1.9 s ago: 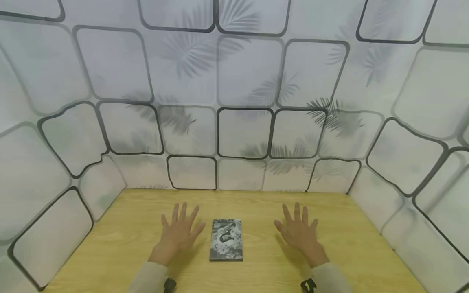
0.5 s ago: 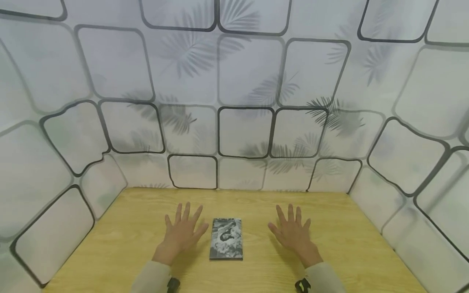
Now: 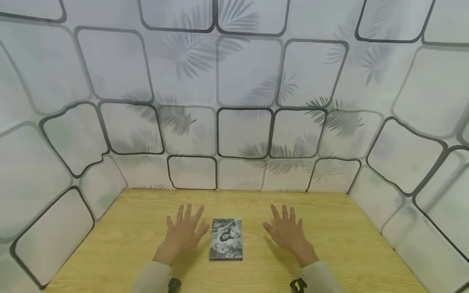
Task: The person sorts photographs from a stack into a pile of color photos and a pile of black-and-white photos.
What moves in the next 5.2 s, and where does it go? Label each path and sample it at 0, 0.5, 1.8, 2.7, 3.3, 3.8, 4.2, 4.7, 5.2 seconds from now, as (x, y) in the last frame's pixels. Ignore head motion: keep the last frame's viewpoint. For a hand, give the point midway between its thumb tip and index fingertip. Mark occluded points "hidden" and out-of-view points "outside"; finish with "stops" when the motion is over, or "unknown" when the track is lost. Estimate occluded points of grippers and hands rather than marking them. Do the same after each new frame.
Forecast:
left hand: (205, 215) (207, 216) (211, 222) (213, 229) (213, 233) (211, 232) (211, 232) (211, 238) (212, 236)
right hand: (269, 214) (265, 215) (251, 220) (244, 229) (241, 229) (239, 229) (239, 229) (240, 230) (240, 235)

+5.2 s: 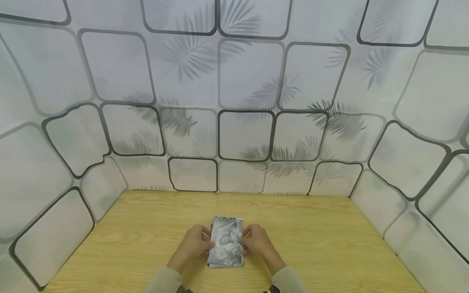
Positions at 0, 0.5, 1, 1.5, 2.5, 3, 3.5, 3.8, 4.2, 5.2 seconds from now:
black-and-white photo of a long-haired person: (226, 242) (227, 241) (228, 236) (228, 236) (230, 237) (239, 235) (250, 232) (259, 234) (271, 236) (292, 240)
left hand: (212, 239) (213, 235) (213, 235) (214, 232) (217, 232) (226, 232) (236, 230) (245, 229) (257, 231) (275, 236)
right hand: (240, 238) (241, 235) (242, 231) (242, 230) (244, 228) (251, 230) (263, 229) (271, 230) (282, 232) (303, 234)

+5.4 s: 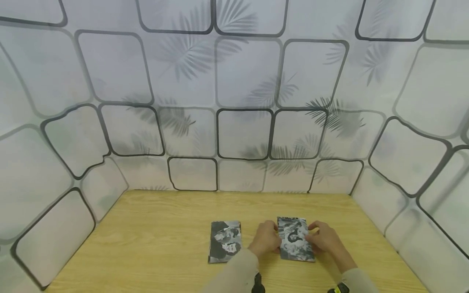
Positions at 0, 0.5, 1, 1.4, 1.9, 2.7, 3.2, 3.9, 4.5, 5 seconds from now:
left hand: (278, 235) (282, 236) (284, 240) (286, 240) (285, 244) (274, 231) (250, 230) (227, 228) (213, 229) (211, 232)
right hand: (307, 234) (311, 235) (313, 235) (315, 235) (315, 236) (297, 224) (277, 223) (249, 229) (243, 231) (243, 232)

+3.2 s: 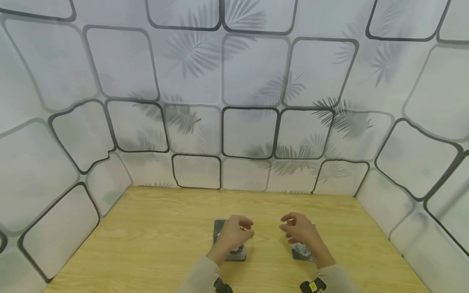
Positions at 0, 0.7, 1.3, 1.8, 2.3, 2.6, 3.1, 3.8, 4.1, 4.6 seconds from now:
left hand: (253, 229) (230, 227) (216, 227) (214, 230) stops
right hand: (281, 223) (252, 228) (246, 230) stops

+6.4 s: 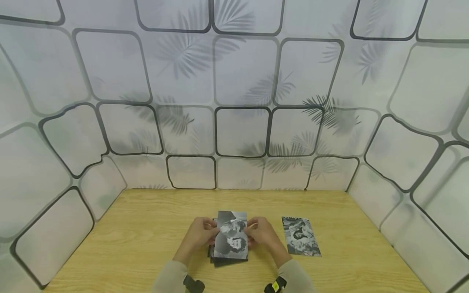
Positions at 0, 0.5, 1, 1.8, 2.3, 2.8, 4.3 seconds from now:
black-and-white photo of two people: (232, 234) (236, 234) (248, 236) (270, 233) (284, 230) (292, 229) (301, 234)
left hand: (218, 228) (222, 228) (234, 227) (256, 225) (268, 222) (276, 222) (283, 228)
right hand: (245, 227) (249, 227) (260, 228) (282, 223) (295, 221) (304, 221) (313, 227)

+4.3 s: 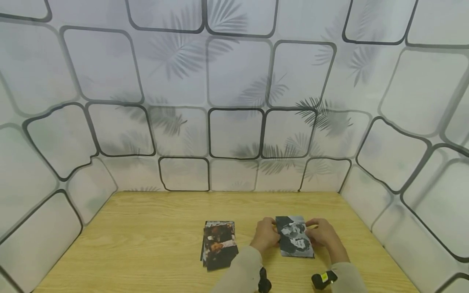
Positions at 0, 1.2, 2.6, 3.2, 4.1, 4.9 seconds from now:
left hand: (277, 230) (277, 231) (261, 228) (237, 226) (212, 224) (206, 228)
right hand: (306, 229) (305, 231) (293, 220) (279, 223) (257, 226) (237, 233)

